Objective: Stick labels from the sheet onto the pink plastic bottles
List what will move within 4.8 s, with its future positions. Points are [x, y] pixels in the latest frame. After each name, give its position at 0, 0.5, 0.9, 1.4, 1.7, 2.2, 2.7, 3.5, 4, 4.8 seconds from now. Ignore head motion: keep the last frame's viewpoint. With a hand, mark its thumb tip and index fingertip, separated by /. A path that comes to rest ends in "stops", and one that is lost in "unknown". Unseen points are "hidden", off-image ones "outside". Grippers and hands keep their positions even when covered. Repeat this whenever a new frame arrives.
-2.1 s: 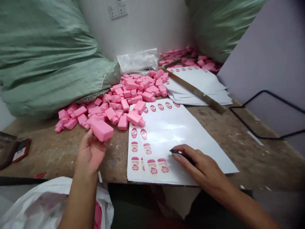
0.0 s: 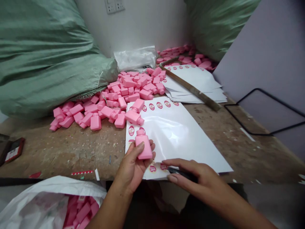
pink plastic bottle: [143, 146] [160, 161] [169, 166] [169, 165] [169, 165] [166, 165] hidden hidden hidden hidden
pink plastic bottle: [96, 122] [96, 122] [96, 122] [96, 122] [96, 122] [96, 122] [96, 122] [88, 123] [145, 149] [145, 148]
black pen-like tool: [182, 173] [205, 158] [192, 166] [191, 163] [190, 163] [200, 152] [183, 152] [184, 145] [177, 159] [176, 160]
pink and cream label: [163, 166] [183, 166] [175, 173] [174, 169] [174, 170] [167, 170] hidden hidden hidden hidden
left hand: [144, 143]/[143, 138] [160, 153]/[156, 144] [152, 148]/[163, 142] [152, 149]/[162, 141] [169, 158]/[168, 146] [187, 180]/[162, 150] unknown
right hand: [170, 173]/[162, 165] [181, 158]/[184, 157] [178, 165]/[182, 150] [177, 161]/[181, 147] [178, 160]/[180, 147] [187, 148]/[190, 149] [171, 151]/[172, 149] [173, 144]/[174, 143] [170, 156]/[168, 157] [170, 155]/[168, 159]

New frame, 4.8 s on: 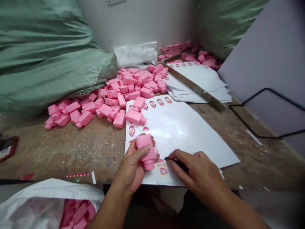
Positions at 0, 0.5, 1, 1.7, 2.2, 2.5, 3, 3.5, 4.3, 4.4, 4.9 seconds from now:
pink plastic bottle: [145, 151] [145, 151] [146, 151] [146, 152] [146, 151] [146, 152] [145, 151] [164, 167] [176, 175] [177, 176] [179, 177]
black pen-like tool: [178, 163] [179, 163] [179, 163] [178, 163] [177, 164] [177, 164] [188, 163] [216, 165] [201, 163] stops
pink and cream label: [162, 168] [162, 168] [162, 168] [162, 168] [162, 168] [162, 168] [165, 169] [191, 184] [185, 179] [184, 179] [187, 180]
left hand: [150, 145]/[146, 135] [149, 145]/[146, 136] [149, 145]/[146, 136] [149, 145]/[147, 137] [149, 145]/[147, 137] [148, 144]/[146, 137] [148, 144]/[146, 137] [165, 154]/[163, 143] [159, 150]/[171, 147] [160, 151]/[172, 148] [174, 162]/[176, 151]
right hand: [172, 158]/[170, 163] [171, 160]/[169, 162] [169, 160]/[168, 161] [169, 159]/[168, 160] [170, 160]/[167, 162] [166, 163]/[165, 157] [171, 162]/[173, 167] [190, 160]/[192, 170] [180, 163]/[186, 170] stops

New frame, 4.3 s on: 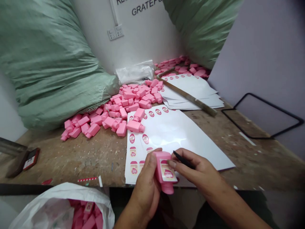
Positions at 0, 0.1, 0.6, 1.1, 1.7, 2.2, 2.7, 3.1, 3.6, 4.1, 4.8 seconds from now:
pink plastic bottle: [122, 128] [122, 128] [122, 128] [122, 128] [122, 128] [115, 130] [135, 141] [137, 142] [138, 143] [136, 141] [156, 163]
black pen-like tool: [183, 160] [183, 160] [183, 160] [181, 156] [178, 153] [179, 157] [164, 148] [164, 148] [164, 147] [161, 149] hidden
pink and cream label: hidden hidden hidden hidden [151, 152] [151, 152] [151, 152] [151, 152] [151, 152] [151, 152] [161, 164]
left hand: [151, 152]/[162, 149] [152, 152]/[163, 150] [162, 159]/[165, 152] [177, 178]/[161, 154] [113, 151]/[110, 142] [110, 129]/[107, 126] [138, 137]/[138, 133] [140, 137]/[139, 134] [141, 138]/[140, 134] [137, 136]/[138, 134] [145, 145]/[156, 144]
right hand: [167, 160]/[174, 167] [167, 160]/[174, 168] [167, 160]/[174, 166] [168, 155]/[169, 154] [167, 152]/[168, 149] [169, 154]/[168, 154] [159, 146]/[158, 147] [159, 145]/[159, 148] [158, 145]/[159, 149] [154, 147]/[160, 150] [165, 151]/[176, 161]

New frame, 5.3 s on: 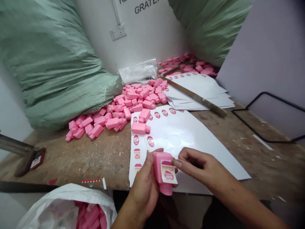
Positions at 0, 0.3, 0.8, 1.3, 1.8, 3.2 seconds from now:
pink plastic bottle: [164, 172] [164, 173] [166, 174] [125, 195] hidden hidden
pink plastic bottle: [141, 128] [141, 128] [141, 128] [141, 128] [141, 128] [147, 188]
black pen-like tool: hidden hidden [194, 160] [205, 157] [205, 158] outside
pink and cream label: [168, 173] [168, 171] [167, 170] [124, 200] hidden hidden
left hand: [149, 151]/[163, 150] [151, 151]/[164, 151] [175, 172]/[169, 157] [132, 211]/[127, 176] [134, 140]/[135, 127] [149, 195]/[136, 165]
right hand: [171, 159]/[183, 169] [170, 157]/[182, 167] [178, 154]/[186, 161] [189, 153]/[194, 152] [191, 157]/[192, 153] outside/[181, 210]

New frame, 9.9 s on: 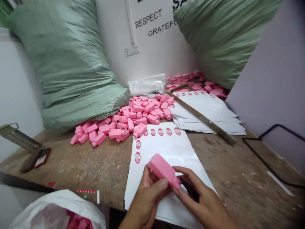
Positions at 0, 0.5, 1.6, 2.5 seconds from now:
pink plastic bottle: [163, 170] [137, 165] [129, 180] [125, 178]
black pen-like tool: [189, 188] [189, 188] hidden [235, 155]
white label sheet: [169, 165] [169, 165] hidden [191, 163]
left hand: [168, 180]/[161, 161] [136, 164]/[135, 153] [130, 177]/[128, 169] [125, 178]/[126, 169]
right hand: [174, 185]/[171, 171] [182, 187]/[176, 180] unknown

